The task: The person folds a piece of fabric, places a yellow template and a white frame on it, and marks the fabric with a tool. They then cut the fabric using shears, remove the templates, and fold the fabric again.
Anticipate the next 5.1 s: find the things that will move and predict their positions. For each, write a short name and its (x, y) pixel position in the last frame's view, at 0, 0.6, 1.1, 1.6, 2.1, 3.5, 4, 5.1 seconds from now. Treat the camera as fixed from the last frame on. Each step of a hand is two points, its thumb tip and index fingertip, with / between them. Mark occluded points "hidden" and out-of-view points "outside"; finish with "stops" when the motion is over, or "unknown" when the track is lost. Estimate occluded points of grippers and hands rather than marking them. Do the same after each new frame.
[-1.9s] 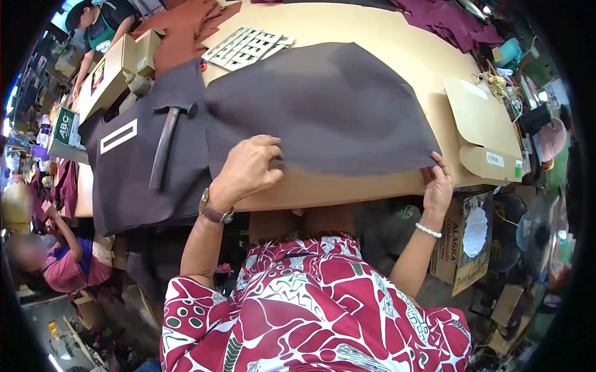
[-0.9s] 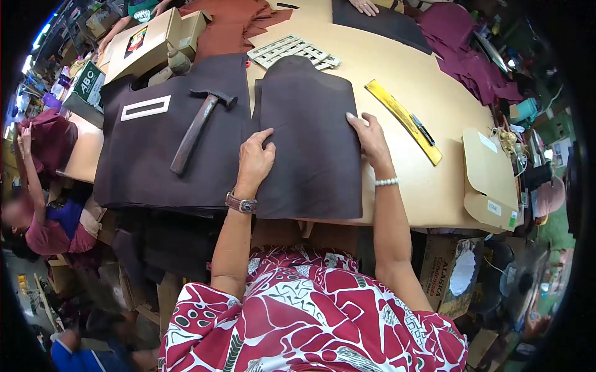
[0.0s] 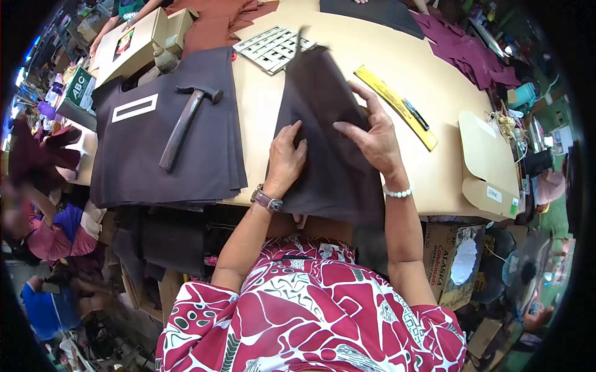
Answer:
dark brown fabric panel: (326, 144) (336, 133) (333, 136) (335, 137) (338, 139) (323, 157) (325, 177) (334, 184)
small black thread snips: (416, 114) (416, 114) (416, 114) (416, 114) (416, 114) (416, 114) (416, 114) (398, 132)
left hand: (304, 141)/(301, 124) (304, 127)/(300, 109) (298, 130)/(299, 114) (298, 129)/(298, 113) (310, 128)/(312, 108) (377, 240)/(369, 191) (375, 134)/(375, 123) (388, 123)/(390, 105)
right hand: (339, 126)/(347, 87) (374, 115)/(396, 101) (372, 120)/(395, 105) (370, 120)/(394, 106) (369, 121)/(395, 105) (384, 152)/(384, 128) (382, 121)/(386, 104) (402, 131)/(399, 122)

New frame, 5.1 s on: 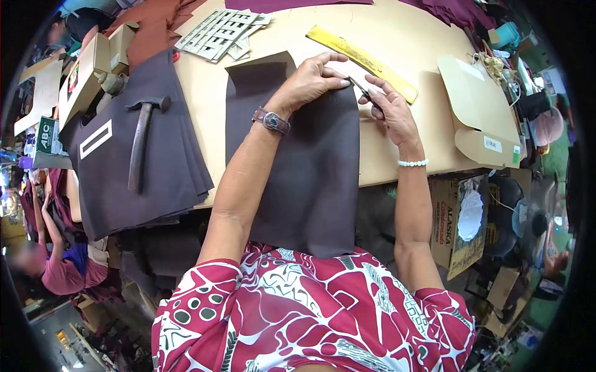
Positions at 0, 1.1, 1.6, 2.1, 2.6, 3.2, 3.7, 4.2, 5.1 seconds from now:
dark brown fabric panel: (305, 163) (303, 167) (301, 159) (290, 150) (290, 150) (285, 165) (296, 169) (296, 143) (304, 144)
long yellow template strip: (365, 60) (365, 60) (365, 60) (356, 54) (399, 90) (411, 95) stops
small black thread snips: (364, 91) (366, 98) (379, 87) (391, 78) (403, 94) (416, 111) stops
left hand: (349, 83)/(349, 61) (350, 92)/(352, 68) (348, 74)/(351, 58) (243, 148)/(211, 132) (241, 155)/(220, 140) (257, 139)/(231, 111) (284, 144)/(263, 112) (192, 152)/(184, 127) (292, 162)/(270, 127)
right hand: (369, 89)/(365, 79) (371, 95)/(372, 80) (372, 99)/(378, 93) (386, 82)/(396, 79) (400, 100)/(410, 97) (280, 125)/(292, 103) (286, 124)/(284, 111) (370, 104)/(372, 78) (325, 81)/(334, 61)

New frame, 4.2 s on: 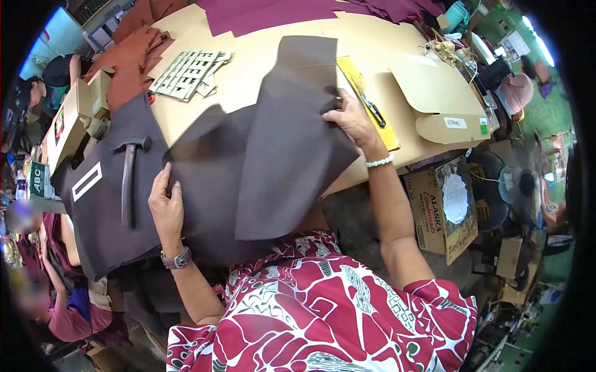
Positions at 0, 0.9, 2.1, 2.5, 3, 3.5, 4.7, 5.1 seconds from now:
long yellow template strip: (369, 100) (369, 100) (369, 100) (369, 100) (366, 87) (286, 140) stops
small black thread snips: (373, 111) (373, 111) (368, 93) (318, 65) (335, 79) stops
left hand: (176, 184)/(166, 162) (266, 180)/(241, 152) unknown
right hand: (326, 114)/(325, 92) (284, 103)/(290, 83) (364, 95)/(366, 89) (316, 65)/(327, 57) (365, 81)/(373, 80) (310, 81)/(317, 72) (378, 123)/(386, 111) (359, 135)/(365, 115)

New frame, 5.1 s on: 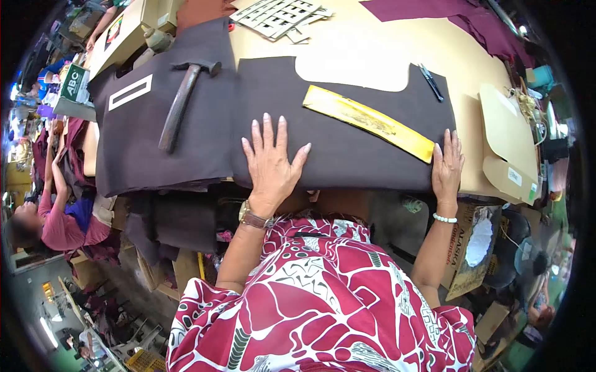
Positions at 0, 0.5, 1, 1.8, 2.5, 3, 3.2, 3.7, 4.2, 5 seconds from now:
long yellow template strip: (370, 121) (365, 112) (357, 106) (355, 101) stops
left hand: (306, 149)/(280, 119) (310, 126)/(299, 101) (305, 137)/(297, 115) (310, 133)/(296, 108) stops
right hand: (437, 146)/(448, 131) (438, 136)/(439, 125) (422, 132)/(422, 120) (417, 134)/(419, 118) (417, 134)/(418, 117) unknown

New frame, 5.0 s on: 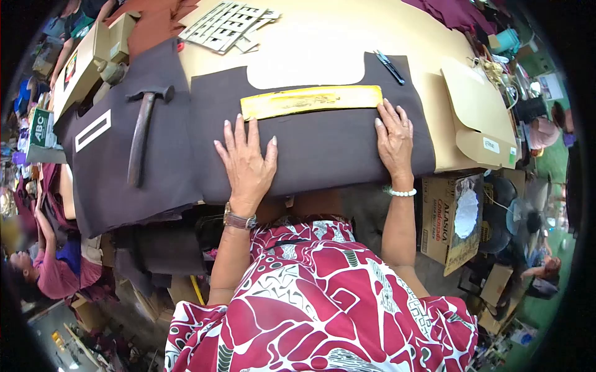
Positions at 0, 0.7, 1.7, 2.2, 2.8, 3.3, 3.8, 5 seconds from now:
white rectangular frame: hidden hidden (282, 27) (284, 27) (281, 22) outside (321, 124) (319, 122)
pile of white rectangular frames: (226, 27) (226, 27) (256, 31) stops
left hand: (272, 142)/(251, 119) (270, 131)/(257, 111) (269, 125)/(262, 109) (271, 124)/(263, 108) (270, 126)/(263, 109) (268, 119)/(264, 114) (263, 110)/(263, 105) (273, 126)/(263, 106)
right hand: (379, 120)/(380, 104) (359, 81)/(369, 85) (288, 51)/(283, 44) (281, 51)/(294, 49) (296, 50)/(295, 44) (345, 21)/outside (360, 117)/(364, 100) (364, 116)/(377, 102)

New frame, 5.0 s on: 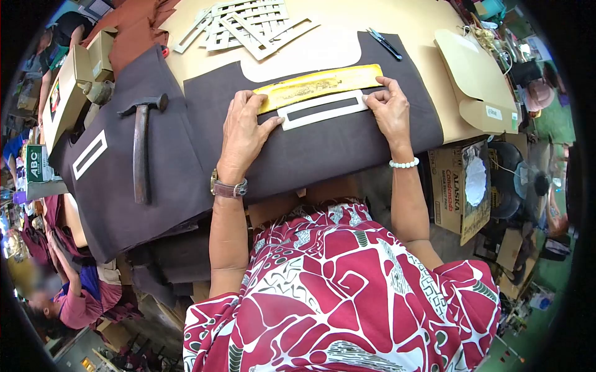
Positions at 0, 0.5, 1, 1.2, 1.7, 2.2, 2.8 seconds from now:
long yellow template strip: (318, 86) (318, 86) (318, 86) (318, 86) (318, 86) (348, 68) (432, 76)
left hand: (277, 119)/(263, 100) (282, 132)/(291, 117) (272, 143)/(289, 118) (272, 144)/(291, 121) (255, 162)/(267, 136) (262, 152)/(241, 127) unknown
right hand: (366, 96)/(377, 81) (349, 98)/(348, 93) (362, 111)/(358, 88) (368, 108)/(367, 84) (389, 107)/(393, 89) (352, 80)/(362, 51) (377, 44)/(379, 38)

